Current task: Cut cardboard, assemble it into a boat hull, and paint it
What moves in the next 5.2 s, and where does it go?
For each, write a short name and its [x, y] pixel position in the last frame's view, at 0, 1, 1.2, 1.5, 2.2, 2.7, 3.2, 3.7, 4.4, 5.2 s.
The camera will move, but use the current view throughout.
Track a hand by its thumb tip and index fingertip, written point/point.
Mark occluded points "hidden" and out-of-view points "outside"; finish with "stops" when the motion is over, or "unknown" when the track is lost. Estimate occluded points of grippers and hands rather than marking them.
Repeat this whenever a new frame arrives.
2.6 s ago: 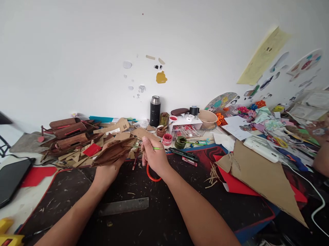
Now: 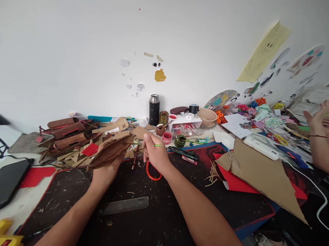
brown cardboard boat hull: [111, 152] [116, 155] [117, 157] [116, 157] [114, 157] [115, 156] [117, 157] [115, 156] [115, 156] [117, 158]
left hand: [127, 149]/[119, 143] [127, 151]/[120, 142] [125, 153]/[119, 140] [123, 154]/[118, 139] [124, 153]/[119, 140] [123, 153]/[120, 140] [124, 155]/[118, 140] [126, 152]/[119, 142] [127, 151]/[120, 142] [124, 154]/[118, 139]

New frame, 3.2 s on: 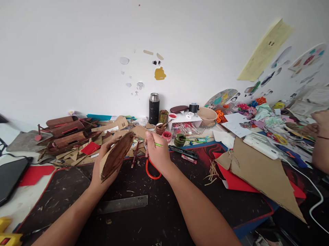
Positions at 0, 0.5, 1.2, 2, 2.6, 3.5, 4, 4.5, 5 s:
left hand: [124, 154]/[117, 139] [125, 151]/[118, 141] [127, 150]/[119, 140] [123, 153]/[117, 138] [122, 154]/[119, 140] [119, 149]/[116, 139] [119, 149]/[116, 139] unknown

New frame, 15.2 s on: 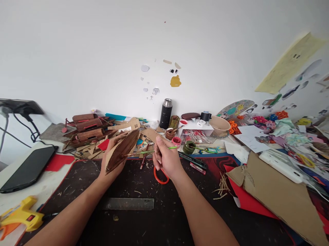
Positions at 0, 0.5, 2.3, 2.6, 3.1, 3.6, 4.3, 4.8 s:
brown cardboard boat hull: [122, 151] [123, 154] hidden hidden [122, 152] [127, 157] [124, 154] [125, 154]
thin green paintbrush: [157, 150] [163, 144] [163, 143] [162, 146] stops
right hand: [157, 135]/[156, 152] [165, 131]/[162, 145] [165, 134]/[160, 145] [162, 135]/[159, 147] [159, 136]/[156, 149] [162, 135]/[159, 148] [159, 136]/[157, 149] [159, 136]/[158, 149]

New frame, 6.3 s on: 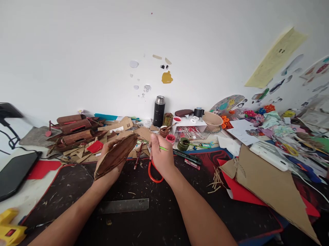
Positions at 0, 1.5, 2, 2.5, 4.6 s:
brown cardboard boat hull: [116, 155] [110, 151] stops

